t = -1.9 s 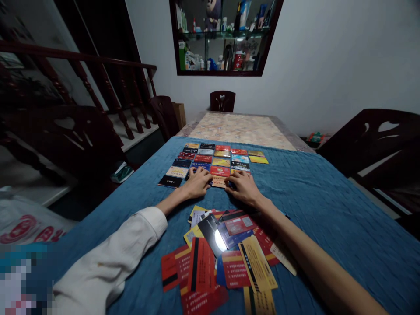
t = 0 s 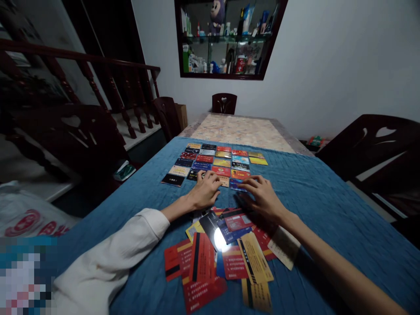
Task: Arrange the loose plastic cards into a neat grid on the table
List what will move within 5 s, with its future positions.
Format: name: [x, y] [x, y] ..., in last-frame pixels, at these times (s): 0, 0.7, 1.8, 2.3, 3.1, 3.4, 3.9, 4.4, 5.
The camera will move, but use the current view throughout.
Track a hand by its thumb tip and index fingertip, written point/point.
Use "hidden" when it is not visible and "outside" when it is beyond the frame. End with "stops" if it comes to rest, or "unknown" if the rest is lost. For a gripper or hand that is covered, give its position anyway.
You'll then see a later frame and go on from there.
dark red card with gold lettering: [238, 222] [236, 220] [237, 215] [237, 204] [235, 201] [234, 198] [239, 192] [228, 194] [225, 196]
left hand: [219, 192]/[223, 188] [237, 232]/[234, 217] [232, 217]/[231, 220] [227, 205]/[232, 205] [222, 201]/[228, 200] [221, 201]/[226, 200] [221, 195]/[226, 193] [217, 197]/[226, 191] [213, 198]/[220, 191]
right hand: [240, 194]/[236, 188] [246, 223]/[235, 212] [247, 219]/[237, 217] [248, 206]/[239, 204] [248, 204]/[243, 205] [247, 199]/[243, 199] [243, 189]/[238, 188] [228, 192]/[226, 192] [237, 195]/[229, 191]

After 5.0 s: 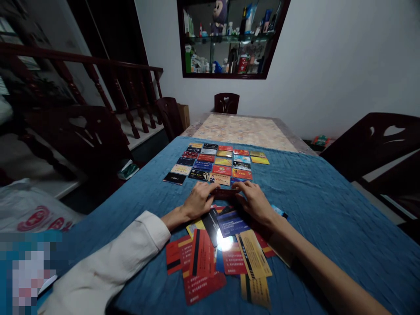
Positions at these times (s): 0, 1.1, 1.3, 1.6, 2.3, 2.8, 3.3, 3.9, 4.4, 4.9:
dark red card with gold lettering: [226, 194] [231, 187] [238, 185] [253, 179] [262, 168] stops
left hand: [213, 196]/[221, 189] [219, 192]/[229, 180] [227, 190]/[236, 178] [239, 185]/[248, 172] [252, 173]/[254, 168] [254, 169]/[255, 165] [254, 168]/[253, 168] stops
right hand: [237, 193]/[229, 189] [242, 195]/[236, 181] [248, 192]/[243, 178] [260, 187]/[257, 173] [267, 175]/[264, 166] [266, 171]/[265, 165] stops

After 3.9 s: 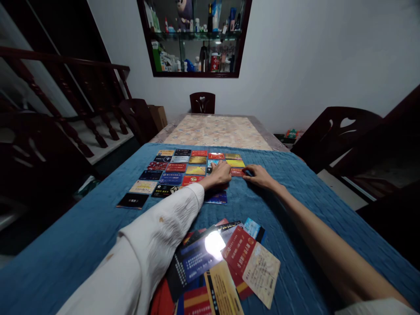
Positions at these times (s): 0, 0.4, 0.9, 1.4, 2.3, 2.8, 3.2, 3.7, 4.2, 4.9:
red card with white text: [240, 252] [240, 252] [240, 252] [240, 252] [240, 252] [240, 252] [241, 252] [240, 245] [245, 233] [241, 229]
left hand: [230, 175]/[229, 177] [229, 175]/[229, 176] [230, 175]/[229, 176] [227, 184]/[228, 183] [238, 251]/[247, 230] [239, 259]/[252, 241] [241, 249]/[248, 234] [243, 232]/[243, 231] [242, 218]/[243, 217] [232, 219]/[237, 214]
right hand: [242, 177]/[241, 172] [242, 177]/[241, 172] [244, 176]/[241, 172] [249, 182]/[245, 175] [259, 229]/[252, 222] [257, 235]/[250, 227] [255, 236]/[248, 227] [255, 238]/[247, 228] [258, 231]/[250, 226] [255, 233]/[241, 222]

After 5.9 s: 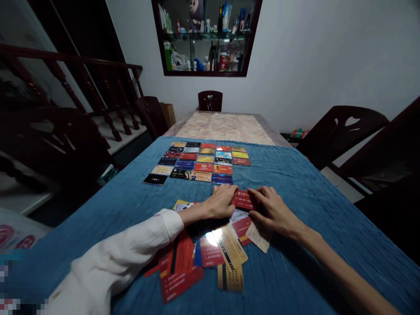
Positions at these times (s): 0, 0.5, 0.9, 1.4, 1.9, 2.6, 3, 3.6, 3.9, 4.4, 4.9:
red card with white text: [243, 199] [243, 199] [240, 196] [221, 189] [200, 176] [188, 161] [187, 156] stops
left hand: [233, 205]/[239, 194] [233, 204]/[237, 195] [227, 201]/[233, 191] [211, 196]/[216, 186] [191, 185]/[197, 177] [181, 168]/[186, 162] [179, 160]/[183, 159] stops
right hand: [251, 209]/[244, 190] [254, 206]/[248, 192] [249, 204]/[244, 189] [233, 195]/[227, 183] [213, 184]/[207, 174] [199, 168]/[197, 161] [196, 161]/[195, 158] stops

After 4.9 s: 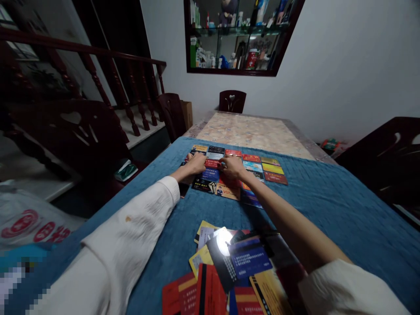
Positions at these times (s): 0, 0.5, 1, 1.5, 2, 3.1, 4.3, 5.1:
dark blue card with white text: [250, 258] [250, 258] [250, 258] [250, 258] [248, 257] [248, 247] [245, 218] [227, 213]
left hand: [202, 166]/[205, 166] [210, 167]/[211, 170] [227, 196]/[227, 200] [246, 251]/[243, 239] [244, 272]/[239, 250] [238, 248]/[239, 242] [229, 218]/[231, 223] [215, 211]/[219, 211]
right hand: [221, 167]/[219, 164] [233, 173]/[231, 173] [249, 200]/[246, 200] [262, 247]/[252, 238] [258, 278]/[244, 245] [259, 253]/[246, 240] [263, 219]/[257, 215] [227, 206]/[222, 202]

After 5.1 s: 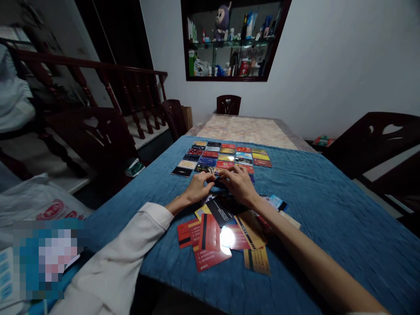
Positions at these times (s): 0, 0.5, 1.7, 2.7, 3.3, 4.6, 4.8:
dark blue card with white text: [221, 183] [217, 181] [212, 176] [205, 159] stops
left hand: [212, 183]/[215, 183] [206, 183]/[209, 182] [204, 182]/[209, 169] [199, 163]/[202, 158] [199, 164]/[204, 159] [202, 164]/[205, 165] [205, 168]/[209, 167]
right hand: [221, 178]/[218, 176] [229, 186]/[223, 178] [222, 183]/[219, 170] [213, 164]/[213, 159] [213, 166]/[213, 161] [216, 166]/[215, 163] [218, 168]/[218, 165]

